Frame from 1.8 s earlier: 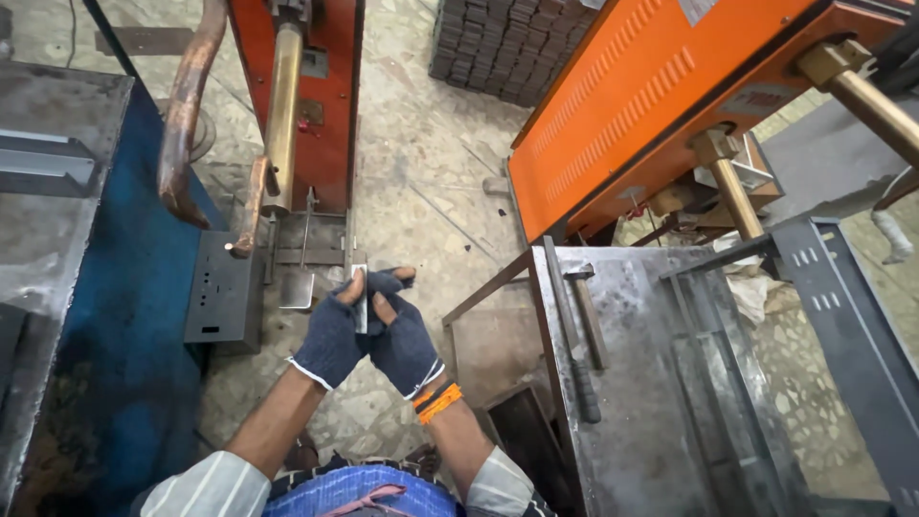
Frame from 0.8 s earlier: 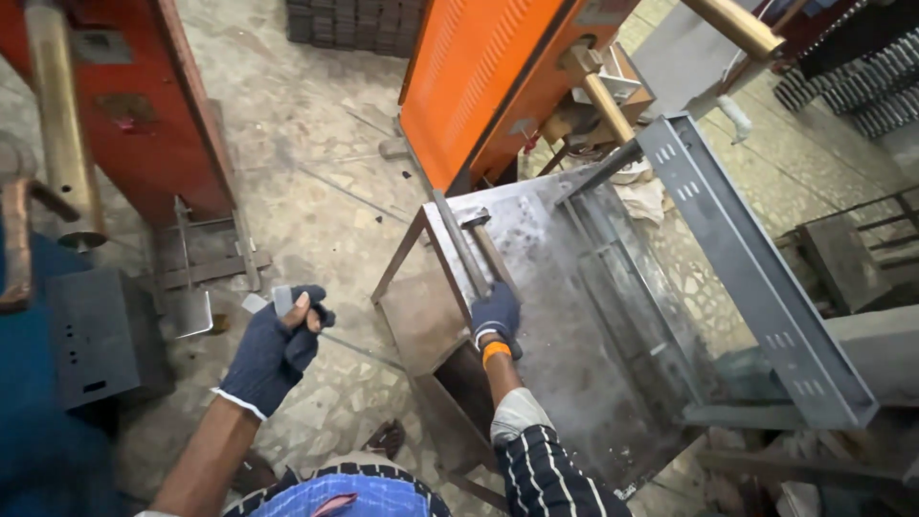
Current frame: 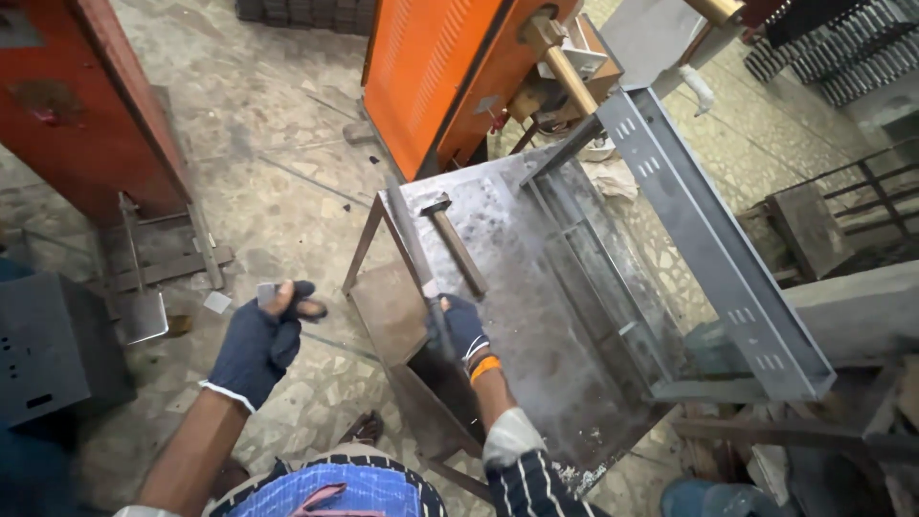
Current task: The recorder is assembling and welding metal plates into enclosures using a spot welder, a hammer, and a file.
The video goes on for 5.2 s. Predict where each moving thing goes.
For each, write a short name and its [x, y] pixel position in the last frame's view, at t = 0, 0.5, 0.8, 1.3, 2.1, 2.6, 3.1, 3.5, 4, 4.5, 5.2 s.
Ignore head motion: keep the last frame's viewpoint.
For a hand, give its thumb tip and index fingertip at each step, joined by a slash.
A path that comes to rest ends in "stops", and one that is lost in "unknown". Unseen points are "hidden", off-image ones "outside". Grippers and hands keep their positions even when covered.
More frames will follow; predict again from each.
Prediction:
small flat metal strip: [267, 294] [320, 263] [213, 212] [376, 239] [228, 248] [240, 245] hidden hidden hidden hidden hidden
long hand file with black handle: [422, 270] [337, 248] [345, 265] [301, 236] [428, 252] [434, 260] [462, 266] stops
grey sheet-metal enclosure frame: outside outside outside outside outside outside outside outside outside outside [194, 452]
left hand: [283, 285]/[308, 292] [363, 273]/[351, 271] [261, 206]/[261, 203] [366, 240]/[377, 220] [253, 238]/[259, 259] [242, 231]/[280, 244] outside/[8, 391] outside outside [98, 431]/[81, 436] [225, 352]/[227, 363]
right hand: [441, 297]/[430, 307] [381, 323]/[361, 329] [394, 340]/[371, 344] [355, 359]/[366, 332] [450, 314]/[455, 293] [455, 311]/[459, 297] [277, 336]/[272, 318] [119, 406]/[114, 392] [194, 390]/[193, 378] [167, 409]/[162, 393] [261, 338]/[224, 341]

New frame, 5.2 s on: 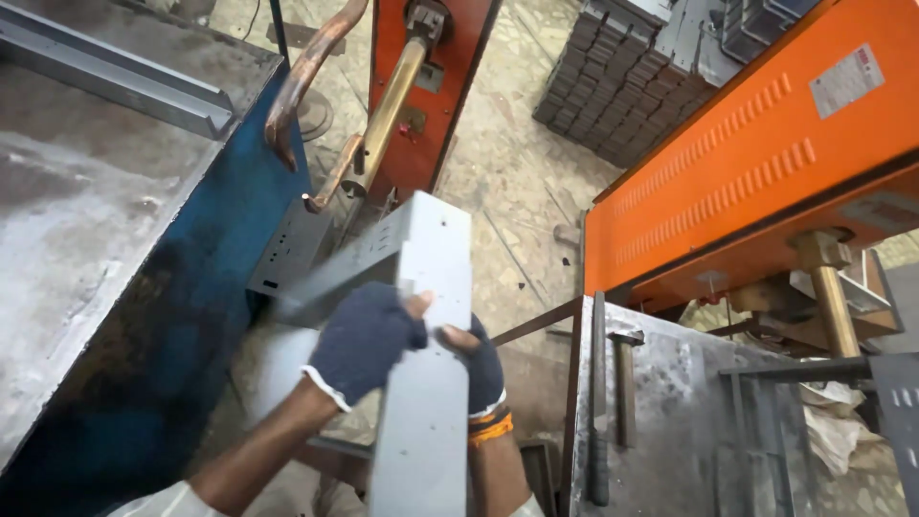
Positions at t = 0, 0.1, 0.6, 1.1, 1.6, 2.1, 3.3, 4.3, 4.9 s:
small flat metal strip: hidden hidden [323, 375] [278, 325] [321, 330] [271, 195] [280, 151] [310, 148] [316, 149]
grey sheet-metal enclosure frame: [388, 366] [409, 368] [379, 371] [331, 325] [349, 272] [315, 259] [322, 244] [316, 252] [314, 248]
left hand: [440, 316]/[425, 325] [403, 304]/[395, 354] [338, 336]/[348, 377] [277, 288]/[299, 324] [334, 298]/[346, 305] [273, 215]/[282, 198] [291, 155]/[288, 146] [323, 143]/[331, 128] [328, 140]/[332, 128]
right hand: [447, 324]/[418, 310] [438, 334]/[414, 306] [385, 344]/[368, 321] [359, 273]/[339, 258] [312, 264]/[357, 183] [317, 270]/[358, 186] [321, 268]/[353, 180] stops

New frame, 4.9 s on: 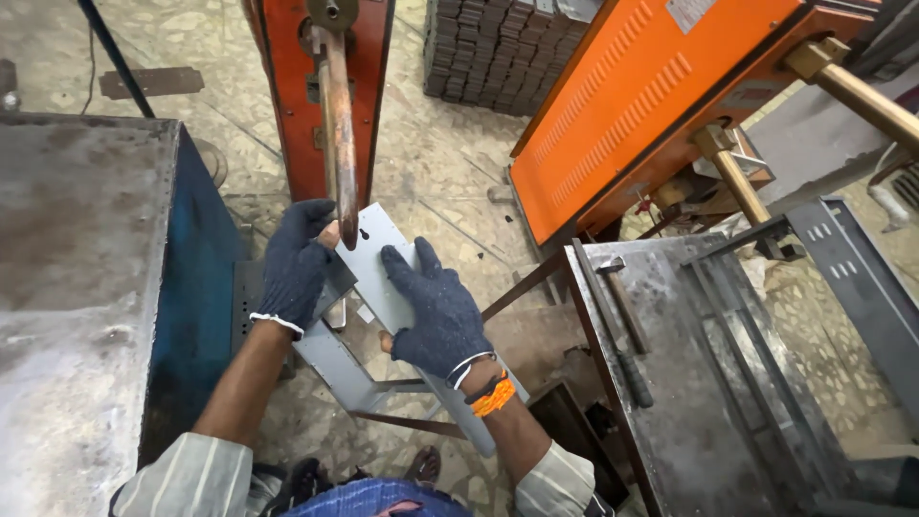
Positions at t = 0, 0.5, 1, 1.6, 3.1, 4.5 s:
grey sheet-metal enclosure frame: [395, 333] [397, 335] [387, 344] [413, 358] [414, 364] [419, 363]
left hand: [338, 222]/[329, 208] [335, 228]/[329, 218] [332, 232]/[329, 231] [376, 285]/[331, 243] [364, 277]/[325, 248] [368, 278]/[329, 247]
right hand: [387, 344]/[385, 252] [363, 330]/[385, 243] [365, 331]/[382, 242] [384, 347]/[387, 255] [374, 343]/[385, 256] [375, 341]/[388, 254]

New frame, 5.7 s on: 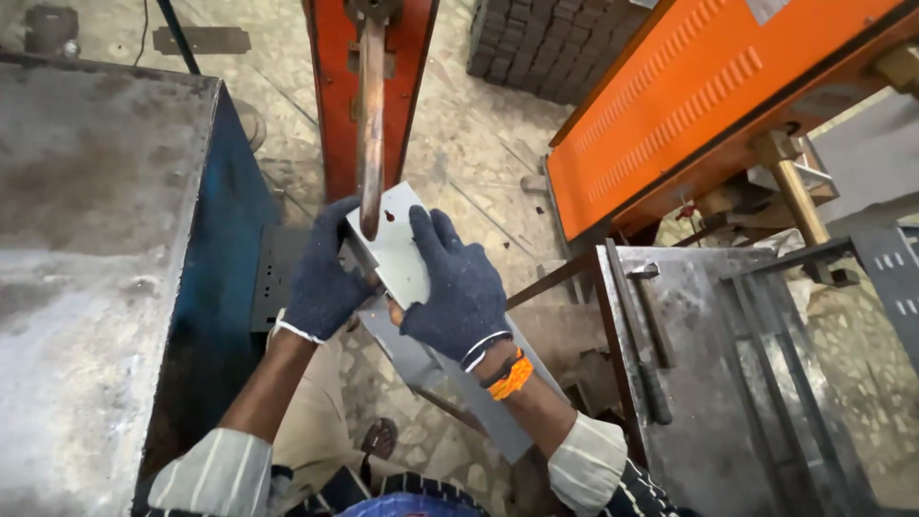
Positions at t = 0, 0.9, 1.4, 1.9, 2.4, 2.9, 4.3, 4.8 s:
small flat metal strip: [359, 258] [377, 286] [375, 280] [374, 283] hidden hidden [425, 296] [467, 333]
grey sheet-metal enclosure frame: [438, 327] [469, 300] [461, 309] [436, 348] [413, 381] [438, 457] [434, 371] [334, 365]
left hand: [392, 269]/[361, 205] [406, 288]/[349, 247] [403, 287]/[352, 236] [398, 294]/[366, 229] [382, 313]/[358, 251] [371, 378]/[351, 296] [399, 315]/[398, 306] [441, 360]/[444, 326]
right hand: [398, 310]/[418, 210] [437, 315]/[407, 242] [427, 318]/[411, 245] [412, 338]/[429, 248] [379, 347]/[433, 258] [384, 414]/[422, 323] [581, 348]/[604, 277] [426, 373]/[425, 359]

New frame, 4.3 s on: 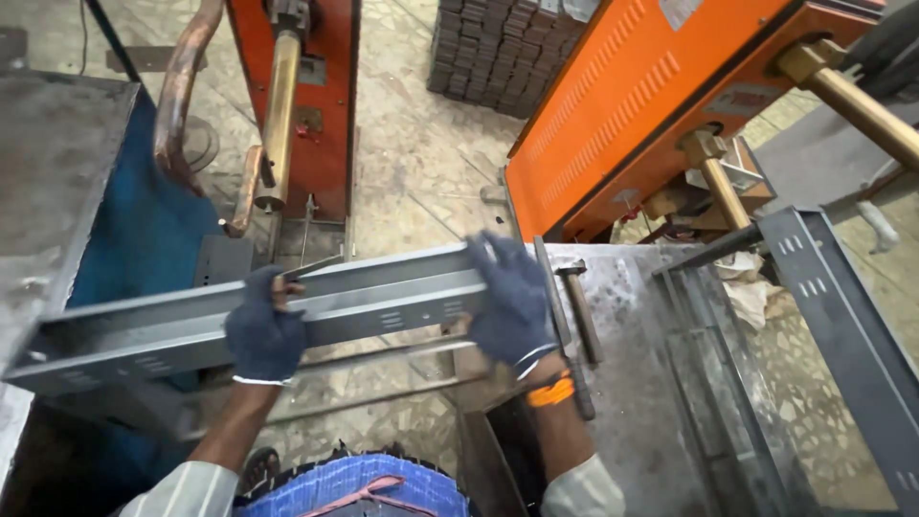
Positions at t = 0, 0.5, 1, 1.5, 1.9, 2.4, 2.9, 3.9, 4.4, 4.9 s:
small flat metal strip: [310, 267] [354, 303] [275, 281] [186, 257] [105, 234] [185, 284] [131, 289] [136, 186] [145, 195] [201, 268]
grey sheet-metal enclosure frame: [309, 337] [208, 338] [256, 359] [187, 365] [180, 352] [184, 412] [136, 431] [177, 313] [182, 313] [170, 323]
left hand: [281, 287]/[280, 278] [329, 332]/[327, 295] [274, 342]/[275, 303] [196, 299]/[179, 276] [55, 211]/[72, 235] [157, 292]/[176, 322] [88, 287]/[118, 305] [93, 189]/[125, 195] [101, 200]/[126, 215] [176, 250]/[182, 262]
right hand: [462, 309]/[473, 233] [316, 347]/[317, 334] [314, 373]/[329, 346] [297, 353]/[310, 345] [316, 350]/[321, 335] [326, 376]/[334, 355] [254, 343]/[264, 310] [222, 278]/[257, 184] [226, 282]/[258, 194] [192, 285]/[222, 263]

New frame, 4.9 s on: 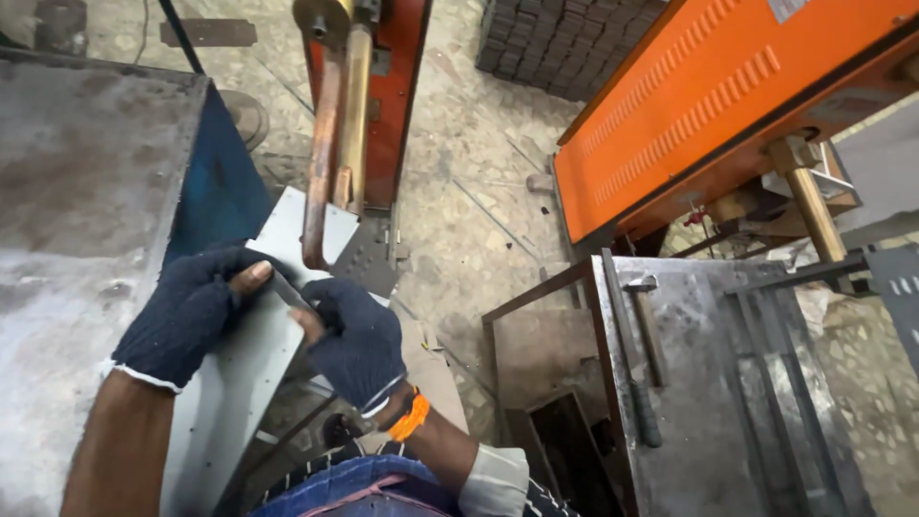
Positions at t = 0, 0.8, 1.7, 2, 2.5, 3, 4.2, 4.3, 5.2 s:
small flat metal strip: [289, 294] [378, 241] [372, 277] [402, 308] [515, 321] [583, 318] [581, 308] [584, 306] [624, 313]
grey sheet-metal enclosure frame: [258, 352] [279, 356] [268, 377] [293, 390] [408, 383] [475, 373] [487, 363] stops
left hand: [263, 272]/[266, 282] [292, 267]/[263, 232] [268, 280]/[272, 269] [304, 301]/[303, 288] [448, 306]/[433, 298] [521, 299]/[507, 283] [536, 282]/[525, 274] [531, 283]/[518, 272] [524, 254]/[517, 256]
right hand: [284, 318]/[311, 293] [398, 270]/[389, 240] [366, 280]/[358, 260] [394, 310]/[387, 292] [509, 314]/[502, 300] [579, 315]/[571, 299] [571, 306]/[570, 292] [572, 305]/[571, 292] [631, 318]/[628, 308]

